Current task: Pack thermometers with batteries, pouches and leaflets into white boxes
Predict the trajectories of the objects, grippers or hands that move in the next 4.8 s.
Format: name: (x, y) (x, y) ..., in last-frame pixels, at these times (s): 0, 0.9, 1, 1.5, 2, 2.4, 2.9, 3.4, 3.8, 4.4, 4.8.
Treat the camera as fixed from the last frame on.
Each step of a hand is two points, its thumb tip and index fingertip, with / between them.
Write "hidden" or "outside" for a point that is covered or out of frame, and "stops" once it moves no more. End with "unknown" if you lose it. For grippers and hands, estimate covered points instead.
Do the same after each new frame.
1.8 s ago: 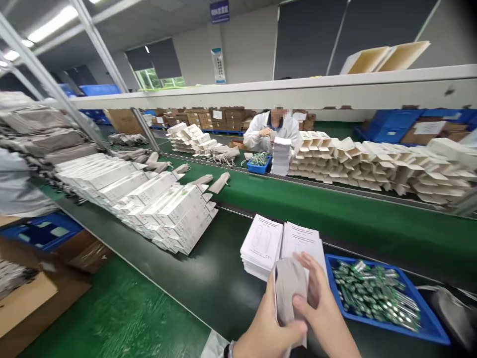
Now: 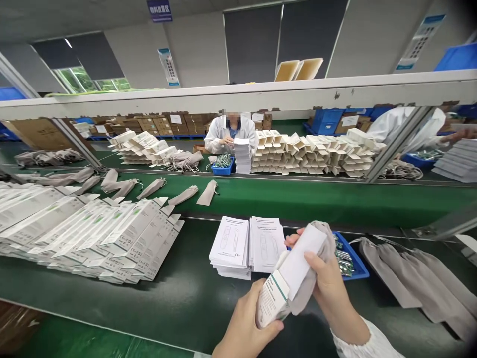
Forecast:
white instruction leaflet: (302, 259) (286, 265) (285, 269) (291, 274) (273, 273) hidden hidden hidden hidden hidden hidden
grey drawstring pouch: (313, 268) (311, 264) (313, 270) (319, 275) (286, 273) (278, 288) (280, 295) (287, 294) (286, 294) (285, 288) (287, 283)
white product box: (273, 298) (269, 284) (268, 287) (273, 292) (272, 289) (276, 295) (281, 292) (286, 292) (286, 293) (286, 291) (289, 288)
left hand: (280, 324)/(273, 286) (283, 289)/(273, 264) (282, 286)/(274, 264) (277, 304)/(271, 302) (285, 291)/(263, 261) (293, 298)/(268, 260) (295, 296)/(288, 271) (298, 304)/(287, 271) (303, 313)/(286, 273) (309, 340)/(285, 268) (280, 292)/(286, 270)
right hand: (305, 247)/(302, 232) (285, 263)/(285, 250) (284, 269)/(285, 252) (288, 271)/(293, 252) (274, 277)/(279, 245) (288, 292)/(279, 274) (282, 334)/(279, 294) (299, 301)/(294, 293) (319, 236)/(314, 239) (301, 301)/(289, 295) (292, 284)/(285, 272)

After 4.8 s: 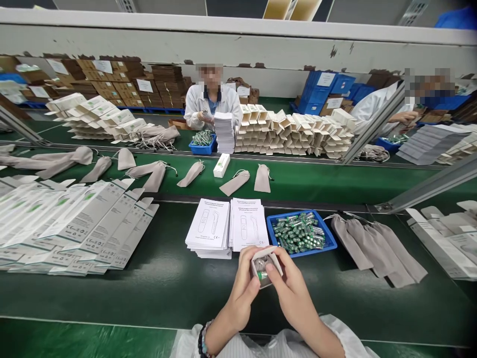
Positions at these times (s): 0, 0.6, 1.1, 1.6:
left hand: (255, 275)/(263, 252) (259, 273)/(262, 263) (266, 287)/(264, 280) (255, 289)/(265, 288)
right hand: (268, 265)/(262, 254) (267, 271)/(265, 262) (272, 287)/(264, 277) (272, 290)/(263, 285)

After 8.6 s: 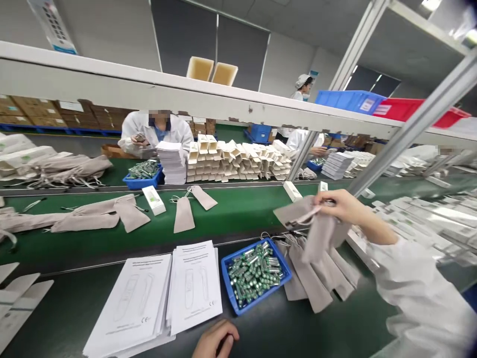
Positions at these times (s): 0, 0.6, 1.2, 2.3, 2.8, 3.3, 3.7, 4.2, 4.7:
bunch of grey pouches: (317, 227) (319, 269) (309, 275) stops
blue tray of batteries: (254, 274) (259, 275) (249, 271) (250, 291) (249, 299) (249, 299) (248, 293) (245, 299) (245, 299)
white instruction leaflet: (194, 284) (194, 284) (194, 284) (194, 284) (200, 289) outside outside outside (94, 333)
right hand: (310, 208)/(312, 210) (313, 228)/(312, 223) (276, 256)/(269, 247) (267, 255)/(263, 246) (207, 325)/(194, 311) outside (261, 297)/(264, 272) (259, 304)/(265, 275) (198, 278)/(213, 256)

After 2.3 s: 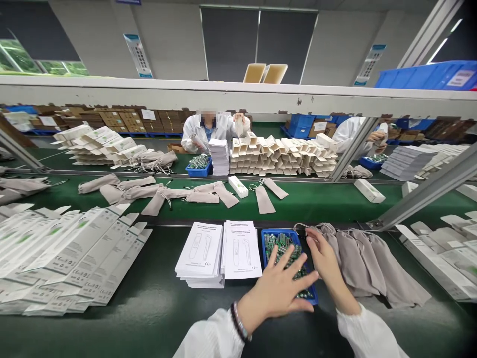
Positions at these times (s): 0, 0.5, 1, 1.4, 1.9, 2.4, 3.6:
white instruction leaflet: (242, 250) (244, 252) (221, 299) (176, 301) (153, 281) (178, 261) hidden
stack of white leaflets: (241, 254) (241, 254) (241, 254) (241, 254) (241, 254) (240, 249) (207, 243)
stack of white leaflets: (200, 253) (200, 253) (200, 253) (200, 253) (200, 253) (205, 254) (168, 248)
left hand: (311, 304)/(313, 272) (151, 271)/(153, 261) (156, 320)/(186, 285) (173, 300)/(169, 284) (149, 276)/(152, 264) (175, 258)/(182, 252) unknown
right hand: (305, 239)/(301, 231) (251, 277)/(241, 265) (240, 320)/(219, 306) (297, 272)/(301, 254) (297, 274)/(303, 253) (244, 243)/(254, 232) (292, 257)/(296, 243)

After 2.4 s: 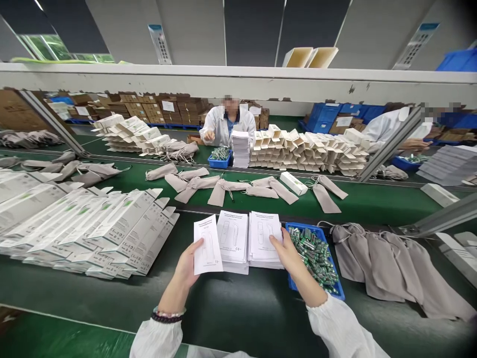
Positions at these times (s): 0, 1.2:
stack of white leaflets: (265, 240) (232, 231)
stack of white leaflets: (233, 241) (197, 232)
right hand: (271, 233)/(278, 224) (321, 252)/(323, 239)

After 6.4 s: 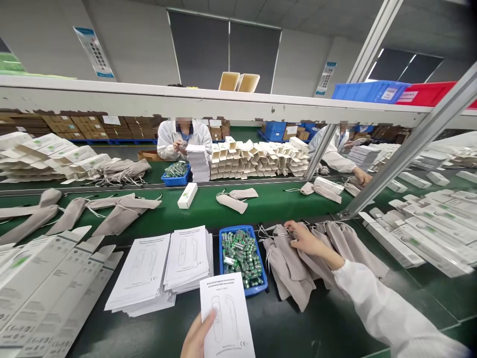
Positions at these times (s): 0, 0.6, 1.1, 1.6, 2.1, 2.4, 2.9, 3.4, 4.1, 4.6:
white instruction leaflet: hidden outside outside (211, 302) (204, 310) (221, 296) (222, 313) (270, 278) (257, 250) (260, 255)
grey drawstring pouch: (294, 261) (302, 333) (259, 306) (278, 310) (228, 328) (234, 291) (240, 282) (271, 307) (275, 234) (267, 264)
white product box: hidden hidden hidden hidden hidden hidden outside (168, 264) (233, 303) (236, 302)
right hand: (297, 239)/(288, 227) (283, 260)/(282, 251) (256, 293)/(245, 277) (265, 278)/(254, 258) (222, 299)/(228, 265) (212, 317)/(220, 279) (217, 298)/(225, 271) (269, 254)/(261, 246) (257, 235)/(261, 228) (263, 236)/(260, 235)

